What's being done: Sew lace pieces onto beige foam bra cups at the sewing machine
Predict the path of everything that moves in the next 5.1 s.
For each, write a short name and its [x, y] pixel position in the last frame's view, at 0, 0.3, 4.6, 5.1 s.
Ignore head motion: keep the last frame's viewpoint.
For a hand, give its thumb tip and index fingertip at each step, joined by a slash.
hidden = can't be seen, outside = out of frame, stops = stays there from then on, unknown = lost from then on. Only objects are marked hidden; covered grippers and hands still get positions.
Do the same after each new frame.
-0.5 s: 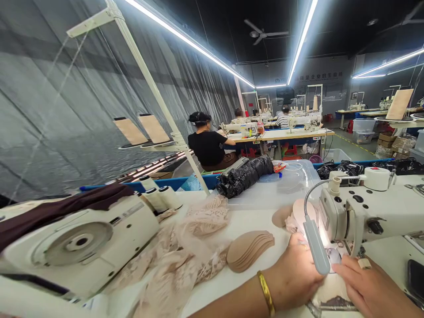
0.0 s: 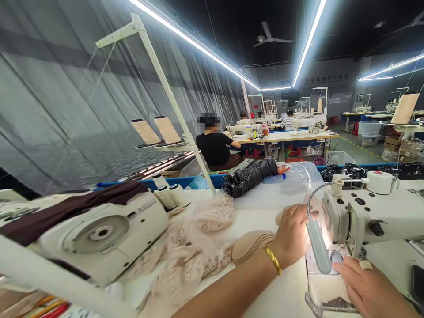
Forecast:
beige lace cup piece: hidden hidden [163, 300] outside
right hand: [352, 281]/[332, 273] [351, 277]/[335, 272] [193, 255]/[192, 256] unknown

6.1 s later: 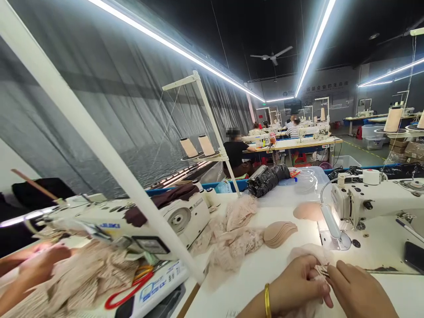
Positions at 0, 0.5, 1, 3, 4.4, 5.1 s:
beige lace cup piece: [309, 278] [310, 270] [325, 285] [310, 272] [308, 239] [309, 238]
left hand: [334, 294]/[337, 282] [287, 258]/[291, 237] outside/[327, 317] [300, 204]/[298, 207] [328, 263]/[323, 265] [331, 255]/[329, 258]
right hand: [338, 276]/[329, 280] [368, 277]/[361, 263] [328, 262]/[322, 253] [327, 243]/[325, 259] [341, 257]/[333, 260] [352, 255]/[338, 258]

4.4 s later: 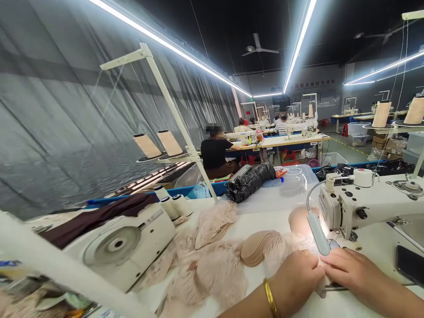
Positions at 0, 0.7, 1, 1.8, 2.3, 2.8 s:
beige lace cup piece: [295, 254] [295, 253] [295, 252] [299, 241] [300, 237] [301, 238]
left hand: [318, 279]/[313, 283] [322, 271]/[319, 276] [322, 272]/[318, 280] [327, 265]/[324, 265] [326, 262]/[323, 261] unknown
right hand: [333, 272]/[323, 276] [344, 268]/[329, 273] [344, 271]/[330, 276] [347, 263]/[330, 260] [350, 266]/[331, 265] [353, 266]/[335, 267]

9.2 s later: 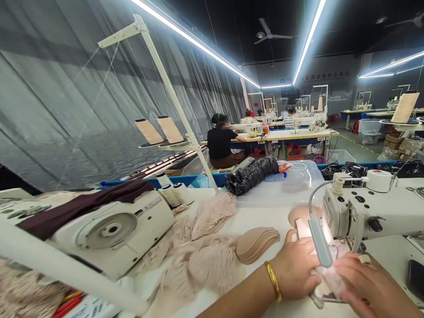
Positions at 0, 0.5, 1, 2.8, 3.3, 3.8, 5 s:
beige lace cup piece: [325, 265] [318, 250] [323, 258] [326, 258] [322, 255] [324, 256] [318, 252]
left hand: [320, 280]/[319, 270] [325, 281]/[316, 271] [336, 306]/[328, 269] unknown
right hand: [345, 286]/[335, 271] [351, 272]/[343, 275] [351, 267]/[339, 262] [345, 270]/[333, 255] [347, 264]/[342, 258] [347, 264]/[343, 258] [346, 287]/[345, 296]

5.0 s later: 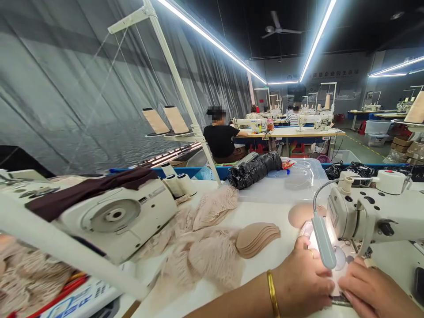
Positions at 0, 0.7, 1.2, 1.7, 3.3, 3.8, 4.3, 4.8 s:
beige lace cup piece: [321, 252] [316, 239] [308, 227] stops
beige lace cup piece: [215, 259] [215, 259] [215, 259] outside outside outside [292, 277] [297, 265]
right hand: [347, 290]/[345, 298] [346, 273]/[335, 265] unknown

